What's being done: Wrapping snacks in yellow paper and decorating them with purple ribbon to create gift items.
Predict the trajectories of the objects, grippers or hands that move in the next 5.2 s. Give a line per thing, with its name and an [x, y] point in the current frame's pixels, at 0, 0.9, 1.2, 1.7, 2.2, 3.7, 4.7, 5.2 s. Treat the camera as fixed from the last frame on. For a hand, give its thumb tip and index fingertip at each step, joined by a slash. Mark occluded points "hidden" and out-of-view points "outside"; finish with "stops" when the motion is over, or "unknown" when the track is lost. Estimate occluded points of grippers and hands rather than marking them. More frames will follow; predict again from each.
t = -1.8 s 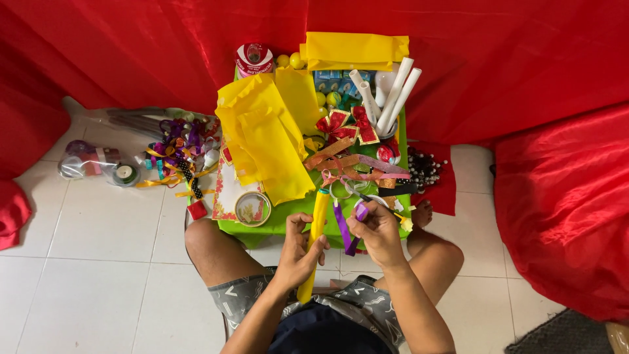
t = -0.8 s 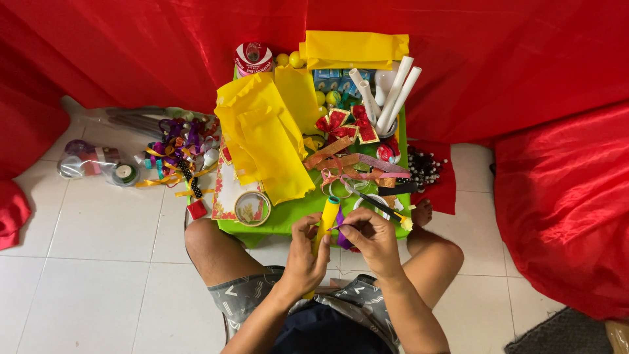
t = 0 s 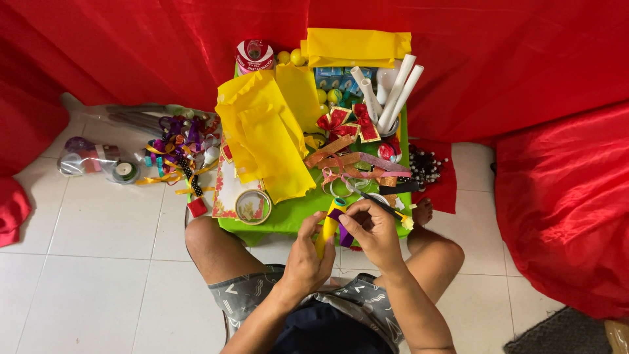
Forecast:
yellow paper-wrapped snack tube: [321, 247] [320, 249] [320, 248] [321, 244] [321, 241] [323, 245] [319, 259] [321, 263]
left hand: [331, 241]/[318, 214] [328, 243]/[318, 211] [328, 243]/[322, 212] [325, 242]/[330, 213] [324, 246]/[336, 216] [332, 240]/[332, 210] [335, 248]/[334, 216] [336, 253]/[336, 220]
right hand: [343, 221]/[347, 218] [348, 222]/[350, 219] [345, 224]/[349, 221] [344, 224]/[348, 221] [344, 224]/[347, 221] [342, 225]/[342, 215] [342, 230]/[350, 221] [343, 235]/[352, 227]

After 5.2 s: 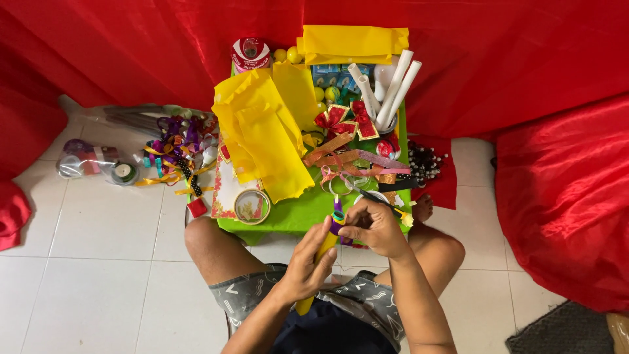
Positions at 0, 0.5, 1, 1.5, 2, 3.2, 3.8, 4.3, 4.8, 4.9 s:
yellow paper-wrapped snack tube: [320, 262] [319, 258] [314, 257] [309, 250] [306, 239] [301, 235] [302, 237] [296, 230] [294, 222] [294, 224]
purple ribbon strip: [338, 227] [340, 224] [335, 220] [332, 216] [326, 214] [319, 217] [319, 215] [314, 213] stops
left hand: [335, 252]/[334, 218] [332, 245]/[332, 209] [326, 245]/[318, 205] [324, 229]/[317, 203] [309, 221]/[313, 205] [306, 223]/[309, 215] [300, 217]/[309, 212] [294, 215]/[301, 203] [293, 213]/[296, 200] [292, 213]/[297, 200]

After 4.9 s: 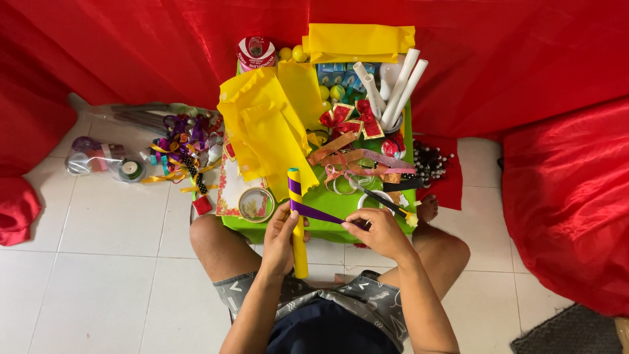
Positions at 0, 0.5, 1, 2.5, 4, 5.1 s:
yellow paper-wrapped snack tube: [298, 223] [302, 231] [307, 240] [321, 228] [323, 224] [319, 216]
left hand: [296, 212]/[300, 199] [300, 213]/[307, 206] [308, 226]/[317, 216] [329, 230]/[322, 211] [323, 224]/[327, 214] [320, 220]/[320, 208]
right hand: [347, 226]/[344, 225] [330, 245]/[328, 226] [317, 243]/[317, 226] [334, 226]/[336, 236] stops

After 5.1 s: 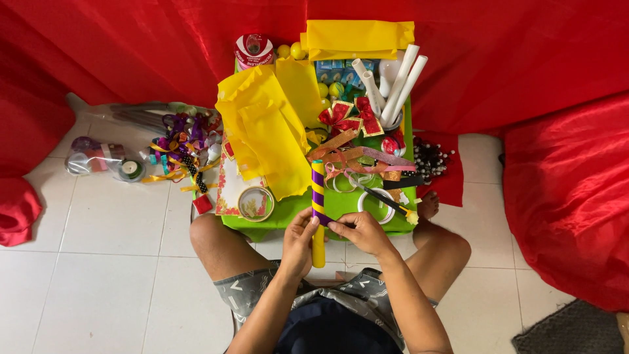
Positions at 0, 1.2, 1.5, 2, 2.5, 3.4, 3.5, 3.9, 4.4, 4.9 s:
yellow paper-wrapped snack tube: [318, 213] [317, 210] [314, 208] [318, 209] [325, 207] [313, 219] [314, 226] [319, 233] [314, 221] [305, 215]
purple ribbon strip: [318, 203] [317, 203] [315, 204] [319, 203] [326, 197] [309, 212] [309, 219] [311, 228] [307, 218] [298, 214]
left hand: [320, 218]/[319, 206] [317, 218]/[320, 206] [305, 215]/[315, 204] [312, 217]/[318, 204] [323, 221]/[325, 207] [310, 227]/[320, 218] [317, 236]/[323, 220] [329, 245]/[329, 225] [324, 228]/[320, 213] [317, 222]/[312, 208]
right hand: [329, 226]/[334, 237] [329, 228]/[334, 239] [329, 232]/[337, 245] [334, 231]/[340, 243] [331, 229]/[334, 237] [339, 229]/[343, 240] [342, 230]/[344, 240] [342, 237]/[342, 247] [351, 245]/[350, 257] [359, 223]/[335, 224]

